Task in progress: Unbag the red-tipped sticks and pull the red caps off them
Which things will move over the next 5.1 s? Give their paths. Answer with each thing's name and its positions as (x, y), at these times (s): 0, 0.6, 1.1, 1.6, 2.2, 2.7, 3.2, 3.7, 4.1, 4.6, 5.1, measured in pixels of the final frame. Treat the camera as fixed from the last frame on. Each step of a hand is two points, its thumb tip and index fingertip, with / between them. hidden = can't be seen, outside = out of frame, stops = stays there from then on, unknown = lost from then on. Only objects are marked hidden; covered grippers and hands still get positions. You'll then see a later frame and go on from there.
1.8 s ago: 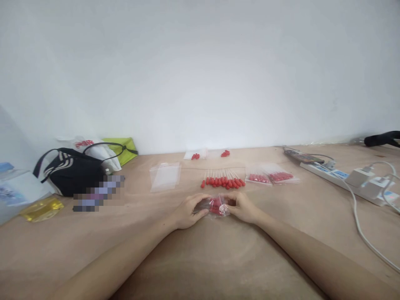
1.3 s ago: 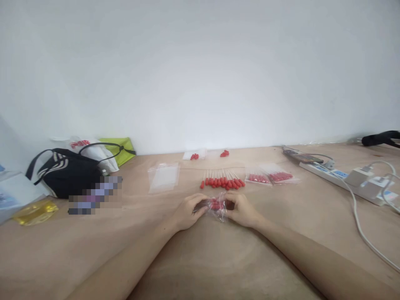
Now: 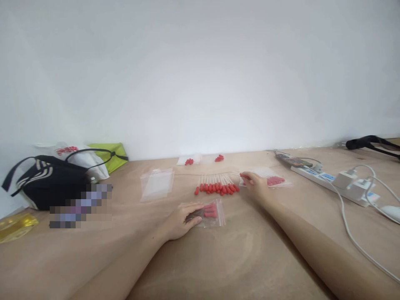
first bunch of red-tipped sticks: (239, 177) (238, 182) (237, 184) (237, 185) (237, 185) (237, 185) hidden hidden hidden hidden hidden
second bunch of red-tipped sticks: hidden hidden hidden hidden (211, 213) (213, 211) (220, 206) (240, 187) (238, 181) stops
right hand: (243, 178)/(240, 177) (240, 183)/(238, 184) (243, 184)/(242, 186) (215, 220)/(217, 216) (218, 224)/(219, 217) (218, 213)/(218, 212) (225, 201)/(227, 198) (249, 180)/(249, 179) (239, 183)/(235, 181) (237, 187)/(230, 184) (242, 187)/(235, 179)

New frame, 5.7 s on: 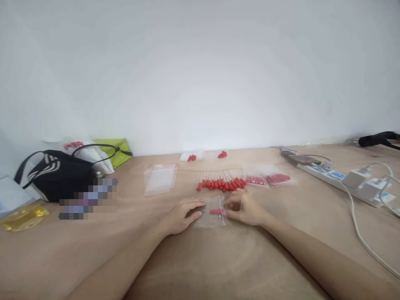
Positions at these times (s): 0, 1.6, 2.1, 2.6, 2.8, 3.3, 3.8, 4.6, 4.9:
clear zip bag: (207, 212) (190, 204) (157, 182) (157, 182) (156, 182) (156, 185) stops
clear zip bag: (277, 175) (277, 175) (277, 174) (276, 174) (265, 170) (218, 237) (224, 237) (213, 237) (215, 241)
red-tipped stick: (212, 212) (244, 178) (241, 180) (241, 180) (241, 180) hidden hidden hidden hidden
left hand: (201, 213)/(207, 206) (180, 193)/(178, 192) (149, 184)/(143, 178) (168, 190)/(165, 184) (166, 188)/(163, 180) (206, 213)/(207, 206) (209, 229)/(209, 208) (214, 203)/(211, 209) (212, 207)/(210, 210)
right hand: (224, 213)/(225, 210) (246, 177)/(245, 179) unknown

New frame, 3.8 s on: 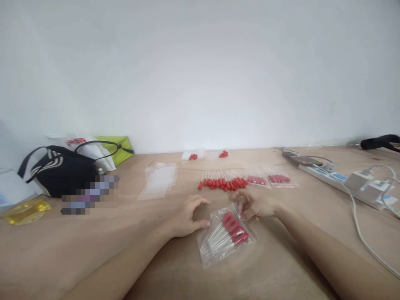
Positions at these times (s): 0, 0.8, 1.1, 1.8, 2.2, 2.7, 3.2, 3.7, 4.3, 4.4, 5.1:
clear zip bag: (225, 235) (214, 235) (216, 238) (216, 240) (218, 241) (223, 244) (217, 230) (219, 214) stops
left hand: (210, 227)/(210, 206) (215, 202)/(212, 208) (213, 206)/(210, 209) (215, 199)/(211, 211) (215, 204)/(210, 212) (213, 209)/(208, 215) (202, 202)/(205, 199) (200, 213)/(204, 207) (207, 212)/(204, 207) stops
right hand: (243, 220)/(233, 202) (219, 203)/(219, 204) (216, 206)/(213, 204) (216, 207)/(216, 210) (213, 208)/(214, 209) (215, 209)/(216, 212) (221, 204)/(220, 199) (230, 214)/(227, 205) (229, 213)/(226, 206) (229, 212)/(226, 205) (230, 209)/(225, 202)

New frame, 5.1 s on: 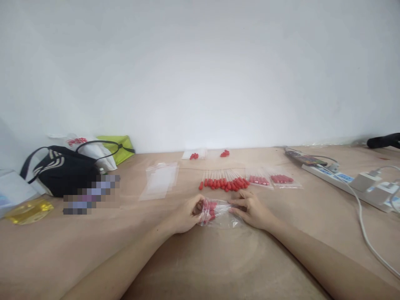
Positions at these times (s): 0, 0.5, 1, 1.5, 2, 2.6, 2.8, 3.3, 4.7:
third bunch of red-tipped sticks: (209, 207) (207, 207) (200, 209) (180, 212) (193, 176) (195, 181) stops
fourth bunch of red-tipped sticks: hidden hidden hidden (213, 212) (213, 212) (213, 212) (213, 212) (213, 212) (192, 206)
left hand: (208, 213)/(207, 210) (206, 211)/(207, 209) (194, 210)/(192, 204) (177, 221)/(175, 221) (198, 181)/(195, 184) (197, 191)/(194, 179) (200, 191)/(196, 182) (194, 193)/(191, 192) (190, 212)/(194, 204)
right hand: (231, 210)/(226, 203) (231, 210)/(226, 203) (231, 209)/(226, 203) (231, 209)/(227, 204) (231, 209)/(227, 204) (231, 209)/(227, 204) (231, 209)/(227, 204) (231, 210)/(228, 203) (238, 202)/(234, 203)

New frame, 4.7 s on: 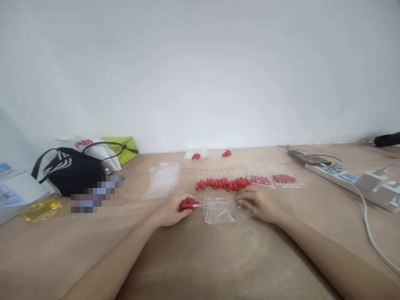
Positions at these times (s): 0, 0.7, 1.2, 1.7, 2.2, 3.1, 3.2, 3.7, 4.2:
clear zip bag: (226, 211) (225, 215) (225, 211) (225, 210) (225, 210) (224, 212) (224, 212) (220, 214) (176, 180)
fourth bunch of red-tipped sticks: (194, 205) (193, 209) (201, 175) (205, 178) (204, 180) (204, 181) (204, 181) (204, 181) hidden
left hand: (192, 211)/(196, 203) (191, 212)/(187, 214) (205, 176)/(204, 181) (208, 178)/(206, 180) (205, 177)/(204, 184) (204, 182)/(204, 185) (210, 197)/(214, 195) (205, 208)/(208, 201) (169, 183)/(167, 187)
right hand: (239, 201)/(235, 203) (237, 221)/(227, 212) (237, 217)/(227, 210) (237, 217)/(227, 210) (237, 217)/(227, 210) (237, 215)/(226, 208) (234, 217)/(225, 207) (234, 229)/(222, 205) (243, 195)/(239, 192)

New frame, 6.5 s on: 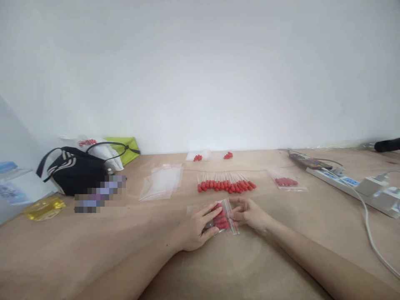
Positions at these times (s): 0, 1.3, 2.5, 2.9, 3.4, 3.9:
left hand: (217, 231)/(222, 210) (225, 209)/(223, 213) (215, 223)/(219, 207) (215, 225)/(219, 205) (215, 223)/(220, 206) (215, 219)/(220, 207)
right hand: (226, 216)/(228, 202) (222, 213)/(225, 212) (228, 211)/(232, 211) (233, 220)/(229, 217) (234, 225)/(234, 222) (230, 226)/(232, 218)

